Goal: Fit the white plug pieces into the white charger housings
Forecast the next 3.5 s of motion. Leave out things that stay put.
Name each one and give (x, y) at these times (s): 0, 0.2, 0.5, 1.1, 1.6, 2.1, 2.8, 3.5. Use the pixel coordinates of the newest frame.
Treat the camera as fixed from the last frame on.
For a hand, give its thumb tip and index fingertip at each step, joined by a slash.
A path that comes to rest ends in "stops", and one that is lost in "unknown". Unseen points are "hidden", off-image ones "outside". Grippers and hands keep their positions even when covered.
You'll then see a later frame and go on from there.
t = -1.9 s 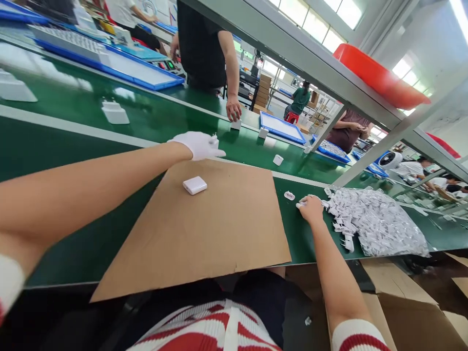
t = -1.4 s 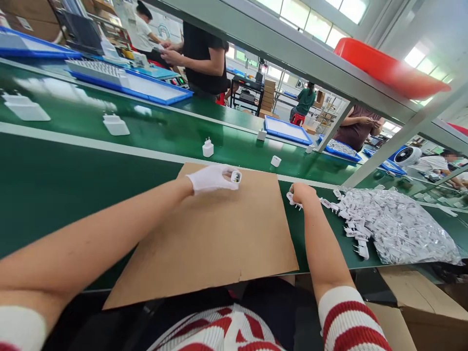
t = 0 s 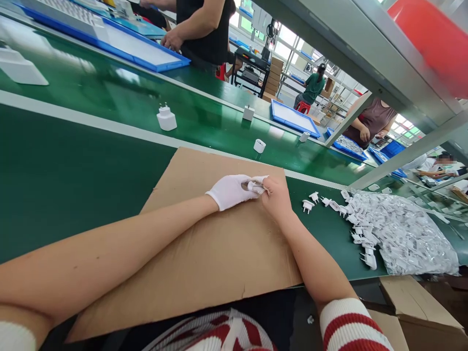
white charger housing: (248, 186) (249, 188) (251, 188) (224, 159) (198, 130) stops
white plug piece: (255, 187) (255, 188) (256, 184) (227, 152) (197, 120) stops
white charger housing: (259, 146) (259, 146) (259, 146) (259, 146) (257, 143) (268, 189) (260, 185) (257, 187)
white plug piece: hidden hidden hidden (300, 188) (280, 180) (281, 180) (265, 182) (268, 186)
left hand: (262, 194)/(254, 192) (259, 194)/(256, 189) (257, 190)/(251, 188) (229, 130)/(209, 112) (246, 145)/(246, 137) (262, 192)/(262, 187) (265, 192)/(260, 193) (267, 192)/(261, 191)
right hand: (264, 191)/(254, 191) (264, 192)/(255, 192) (265, 188)/(266, 173) (299, 191)/(296, 183) (276, 180)/(278, 179) (278, 179)/(278, 176) (269, 184)/(265, 179) (271, 190)/(262, 184)

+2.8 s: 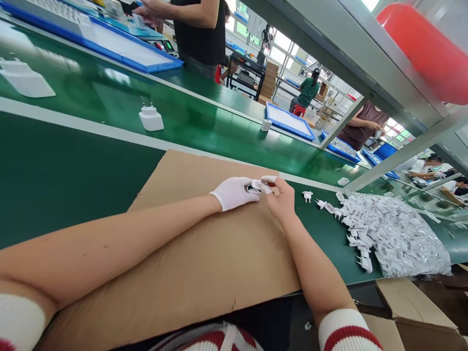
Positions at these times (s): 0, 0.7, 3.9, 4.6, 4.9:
white charger housing: (252, 188) (248, 191) (148, 109) stops
white plug piece: (259, 185) (260, 189) (144, 97) stops
white charger housing: (343, 181) (343, 181) (331, 182) (296, 162) (296, 162)
left hand: (259, 196)/(254, 196) (261, 195)/(255, 195) (322, 190)/(312, 192) (247, 171)/(247, 167) (246, 174)/(245, 166)
right hand: (263, 187)/(259, 182) (265, 193)/(256, 187) (236, 222)/(248, 179) (290, 187)/(286, 180) (305, 200)/(305, 192)

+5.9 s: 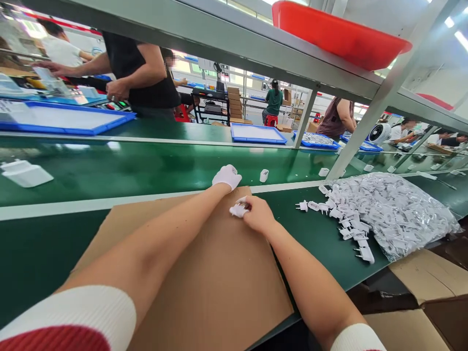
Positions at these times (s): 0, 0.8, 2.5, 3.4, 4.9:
white charger housing: (235, 175) (165, 236) (90, 194) stops
white plug piece: (238, 210) (212, 218) (80, 186) stops
white charger housing: (264, 175) (264, 175) (209, 178) (223, 210) hidden
white plug piece: hidden hidden (262, 193) (244, 203) hidden
left hand: (240, 179)/(238, 176) (234, 222)/(226, 221) (216, 186)/(215, 183) (243, 214)/(237, 213) unknown
right hand: (241, 214)/(235, 208) (238, 216)/(225, 214) (256, 197)/(257, 193) (243, 207)/(233, 206) (267, 202)/(267, 197)

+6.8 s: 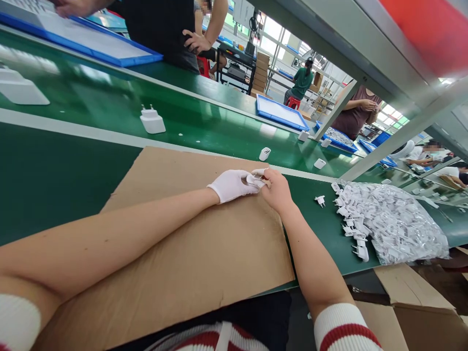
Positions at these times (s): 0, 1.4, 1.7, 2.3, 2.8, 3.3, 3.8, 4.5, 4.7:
white charger housing: (249, 180) (252, 153) (236, 147) (197, 133) stops
white plug piece: (256, 180) (256, 150) (239, 142) (197, 124) stops
white charger housing: (265, 154) (265, 154) (265, 154) (221, 139) (244, 181) (241, 181) (244, 184) (220, 141) (193, 133)
white plug piece: hidden hidden hidden (269, 180) (262, 190) (247, 180) (251, 183) (220, 134) (193, 124)
left hand: (261, 189)/(252, 188) (258, 165)/(253, 166) unknown
right hand: (263, 185)/(251, 177) (303, 187)/(306, 176) (299, 193)/(303, 184) (259, 186)/(266, 170) (260, 191)/(258, 188) (259, 185)/(246, 176) (255, 188)/(245, 181) (344, 210)/(359, 209) (338, 202)/(348, 200)

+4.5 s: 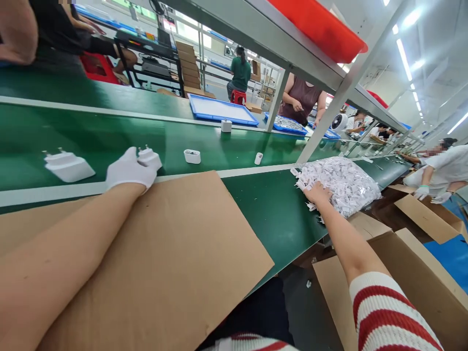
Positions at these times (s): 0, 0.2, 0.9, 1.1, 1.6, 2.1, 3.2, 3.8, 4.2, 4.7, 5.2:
white charger housing: (151, 161) (102, 161) (102, 161) (102, 161) (102, 161) (102, 161) (102, 161) (102, 161) (102, 161) (102, 161) hidden
white plug piece: (146, 153) (94, 151) (94, 151) (94, 151) (94, 151) (94, 151) (94, 151) (94, 151) (94, 151) (94, 151) hidden
white charger housing: (192, 156) (192, 156) (192, 156) (192, 156) (130, 154) (143, 149) (165, 194) stops
white charger housing: (258, 158) (258, 158) (258, 158) (258, 158) (258, 158) (258, 158) (193, 158) (202, 206) (191, 204) (188, 204) (196, 204)
white plug piece: hidden hidden hidden hidden hidden hidden (250, 186) (209, 201) (179, 202) (177, 202) (192, 201)
left hand: (162, 160)/(147, 158) (156, 160)/(111, 141) (167, 164)/(155, 145) (166, 168)/(153, 144) (162, 165)/(140, 148) (164, 156)/(149, 147) (202, 172)/(203, 167) (220, 209)/(216, 201) (223, 207)/(214, 208) stops
right hand: (307, 188)/(318, 183) (300, 183)/(309, 178) (269, 159)/(277, 153) (257, 156)/(266, 154) (246, 182)/(246, 182) (250, 166)/(244, 160) (250, 188)/(251, 175) (232, 196)/(223, 192) (226, 200)/(210, 200) stops

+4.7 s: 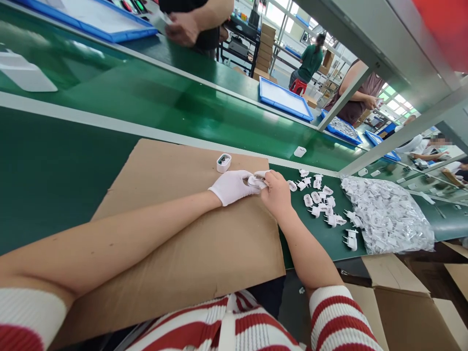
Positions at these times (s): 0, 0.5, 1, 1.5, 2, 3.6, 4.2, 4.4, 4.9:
white charger housing: (224, 163) (224, 163) (224, 163) (225, 161) (250, 180) (206, 125) (188, 120) stops
white charger housing: (249, 181) (255, 184) (223, 126) (118, 101) stops
white plug piece: (256, 181) (265, 185) (224, 120) (108, 87) stops
white plug piece: (292, 185) (292, 185) (290, 185) (279, 175) (265, 175) (206, 116) (185, 110) stops
white charger housing: (300, 151) (300, 151) (300, 151) (300, 151) (300, 151) (300, 151) (264, 146) (271, 187) (263, 181)
white plug piece: (285, 209) (285, 209) (285, 209) (285, 209) (285, 209) (283, 198) (273, 180) (265, 186) (262, 172)
left hand: (261, 189)/(252, 188) (258, 189)/(252, 190) (229, 130)/(221, 133) (236, 170)/(225, 161) (254, 186)/(252, 181) (221, 123)/(203, 119) (242, 149)/(245, 145) (249, 179)/(260, 172) (259, 182)/(255, 178)
right hand: (267, 188)/(256, 181) (264, 189)/(254, 182) (290, 189)/(290, 183) (276, 175)/(277, 169) (264, 176)/(262, 171) (288, 201)/(283, 192) (267, 183)/(269, 175) (262, 188)/(261, 182) (263, 172)/(259, 168)

